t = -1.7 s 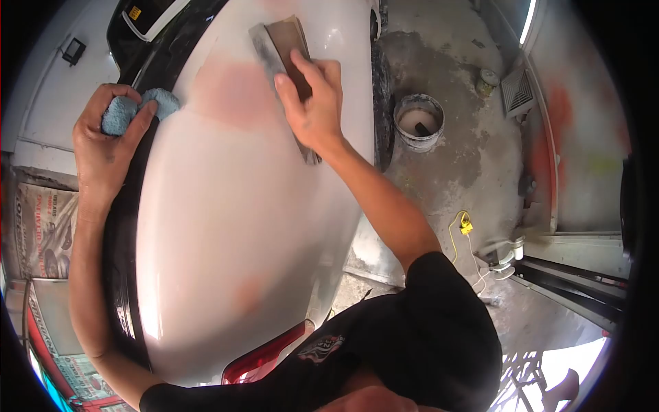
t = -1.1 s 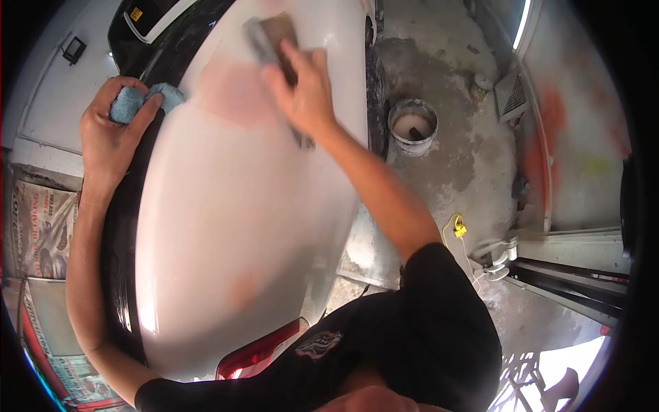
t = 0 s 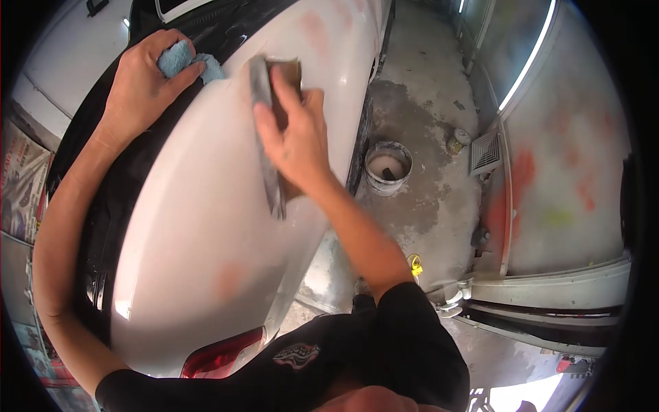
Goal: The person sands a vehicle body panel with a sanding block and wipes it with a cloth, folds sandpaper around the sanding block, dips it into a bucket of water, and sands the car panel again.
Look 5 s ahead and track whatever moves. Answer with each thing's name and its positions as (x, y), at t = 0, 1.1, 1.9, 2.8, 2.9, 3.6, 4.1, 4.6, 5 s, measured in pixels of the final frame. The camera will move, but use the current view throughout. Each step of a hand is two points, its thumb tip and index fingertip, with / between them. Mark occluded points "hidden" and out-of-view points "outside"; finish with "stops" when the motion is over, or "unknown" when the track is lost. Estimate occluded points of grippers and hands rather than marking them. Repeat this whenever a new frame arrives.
sanding block wrapped in sandpaper: (276, 132) (265, 158) (274, 139) (318, 112) (300, 128) (314, 99) (283, 107) (245, 156) (245, 152)
light blue cloth: (185, 62) (179, 53) (173, 51) (177, 54) (179, 55) (182, 56) (166, 39) (161, 35) (162, 35)
left hand: (194, 62)/(182, 53) (193, 58)/(180, 52) (188, 58)/(175, 54) (196, 59)/(183, 54) (198, 56)/(185, 52) (197, 58)/(183, 49) (184, 39)/(169, 42) stops
right hand: (260, 111)/(277, 72) (242, 152)/(260, 99) (257, 125)/(272, 90) (302, 81)/(321, 64) (279, 116)/(302, 81) (306, 60)/(324, 54) (253, 77)/(278, 42) (209, 138)/(228, 79) (219, 138)/(232, 85)

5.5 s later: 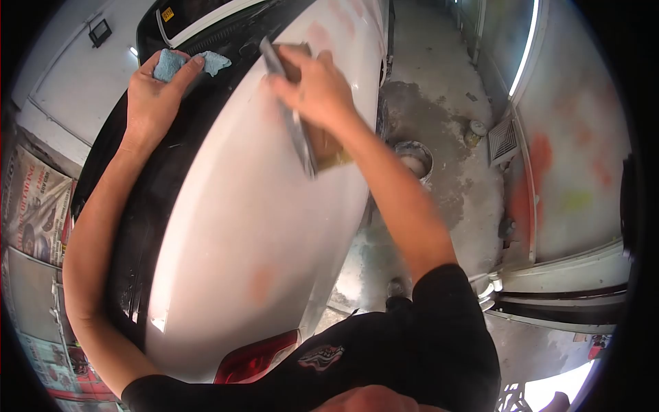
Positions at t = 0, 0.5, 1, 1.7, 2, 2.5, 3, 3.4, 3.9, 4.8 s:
sanding block wrapped in sandpaper: (306, 106) (299, 115) (291, 138) (297, 127) (295, 137) (313, 96) (288, 142) (287, 142) (295, 144) (327, 99)
left hand: (199, 60)/(188, 68) (199, 58)/(187, 66) (199, 63)/(191, 68) (200, 66)/(190, 73) (202, 63)/(192, 68) (203, 63)/(191, 69) (203, 61)/(193, 66) (204, 62)/(193, 67) (201, 64)/(192, 69) (216, 69)/(198, 61)
right hand: (273, 84)/(286, 53) (266, 91)/(274, 54) (266, 128)/(267, 89) (273, 112)/(275, 74) (272, 122)/(279, 80) (291, 69)/(297, 45) (265, 149)/(261, 102) (265, 143)/(260, 98) (280, 160)/(272, 116) (309, 90)/(314, 60)

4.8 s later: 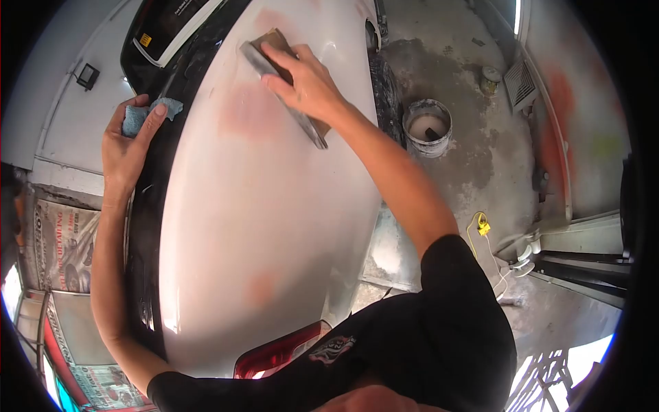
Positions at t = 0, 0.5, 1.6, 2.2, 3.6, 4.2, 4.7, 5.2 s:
sanding block wrapped in sandpaper: (289, 89) (298, 92) (283, 97) (246, 153) (300, 71) (384, 211) (426, 216) (403, 228)
left hand: (161, 106)/(148, 101) (143, 113)/(134, 90) (119, 108)/(135, 90) (110, 114)/(132, 94) (164, 123)/(154, 91) (296, 160)/(282, 102) (291, 93)/(275, 49) (273, 258)/(242, 199)
right hand: (266, 86)/(263, 53) (280, 90)/(278, 57) (262, 93)/(259, 57) (226, 159)/(214, 113) (277, 59)/(282, 32) (374, 217)/(380, 187) (423, 204)/(433, 183) (399, 213)/(407, 191)

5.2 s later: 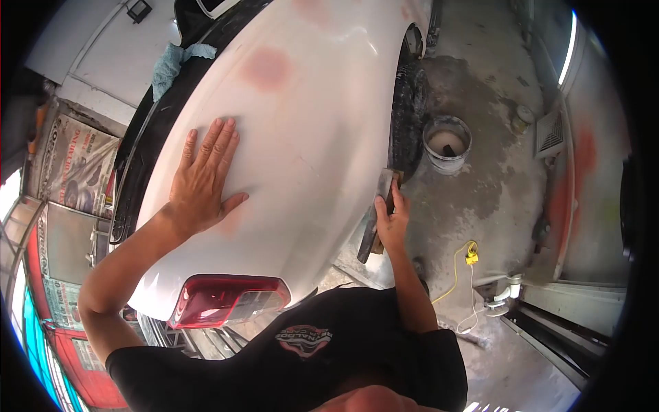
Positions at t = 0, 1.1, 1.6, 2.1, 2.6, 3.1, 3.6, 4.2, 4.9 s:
sanding block wrapped in sandpaper: (379, 215) (333, 152) (301, 62) (279, 82) (343, 102) (400, 175) (377, 252) (380, 329) (397, 289)
light blue cloth: (173, 64) (173, 64) (173, 64) (178, 58) (227, 76) (324, 35) (223, 212) (221, 181) (308, 43)
left hand: (245, 193)/(234, 134) (237, 177)/(231, 123) (152, 119)/(132, 79) (178, 63)/(170, 50) (225, 91)/(239, 59) (313, 45)/(328, 32) (218, 239)/(227, 228) (211, 191)/(217, 178) (297, 50)/(308, 38)
right hand: (379, 200)/(393, 182) (321, 136)/(338, 107) (277, 42)/(293, 17) (258, 70)/(271, 41) (331, 81)/(346, 61) (402, 157)/(413, 144) (380, 233)/(391, 214) (386, 310)/(398, 296) (400, 269)/(409, 259)

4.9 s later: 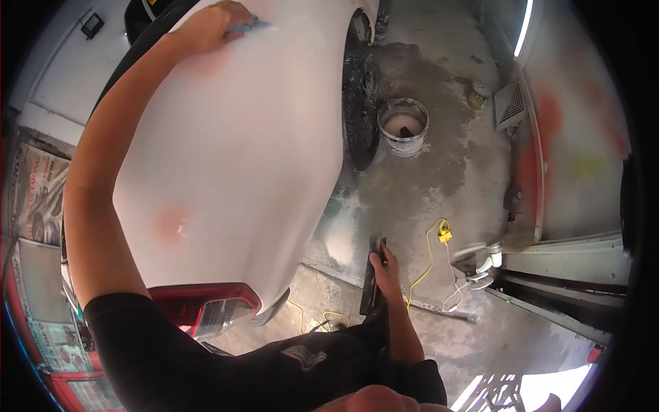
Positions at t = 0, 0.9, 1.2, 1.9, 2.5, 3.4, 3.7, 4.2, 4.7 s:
sanding block wrapped in sandpaper: (373, 276) (387, 341) (399, 391) (377, 380) (364, 316) (432, 152) (444, 116) (452, 96) (420, 110)
light blue cloth: (247, 26) (167, 373) (207, 364) (270, 343) (339, 329) (403, 152) (422, 115) (435, 89) (406, 113)
left hand: (236, 33)/(247, 20) (174, 374)/(166, 364) (266, 381)/(266, 382) (271, 344)/(274, 342) (336, 341)/(346, 315) (421, 129)/(420, 135) (445, 89)/(442, 107) (445, 75)/(435, 79) (418, 105)/(410, 115)
right hand: (372, 255)/(380, 243) (390, 325)/(385, 325) (398, 377)/(399, 381) (374, 362)/(377, 359) (375, 293)/(373, 286) (430, 156)/(442, 134) (439, 109)/(445, 103) (452, 86)/(447, 94) (421, 102)/(412, 105)

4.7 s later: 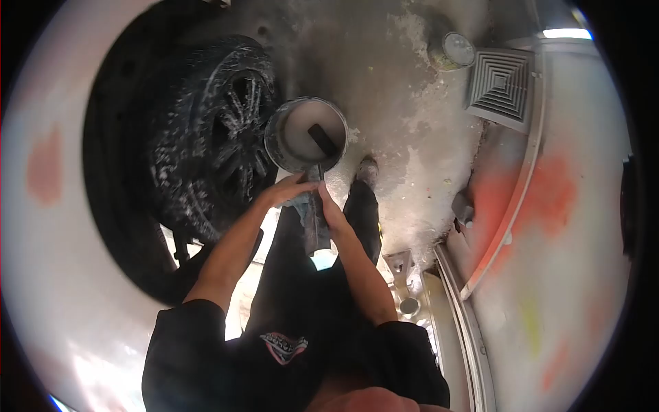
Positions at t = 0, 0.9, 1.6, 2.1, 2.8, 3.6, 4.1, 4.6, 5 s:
sanding block wrapped in sandpaper: (317, 211) (307, 149) (328, 180) (348, 183) (203, 285) (66, 390) hidden hidden outside
light blue cloth: (297, 198) hidden (279, 140) hidden hidden hidden hidden hidden hidden
left hand: (316, 185)/(309, 175) (300, 128)/(297, 129) (266, 125)/(272, 122) unknown
right hand: (322, 182)/(304, 191) (309, 123)/(310, 127) (316, 156)/(340, 144) (325, 159)/(326, 146) (166, 291)/(176, 240) unknown

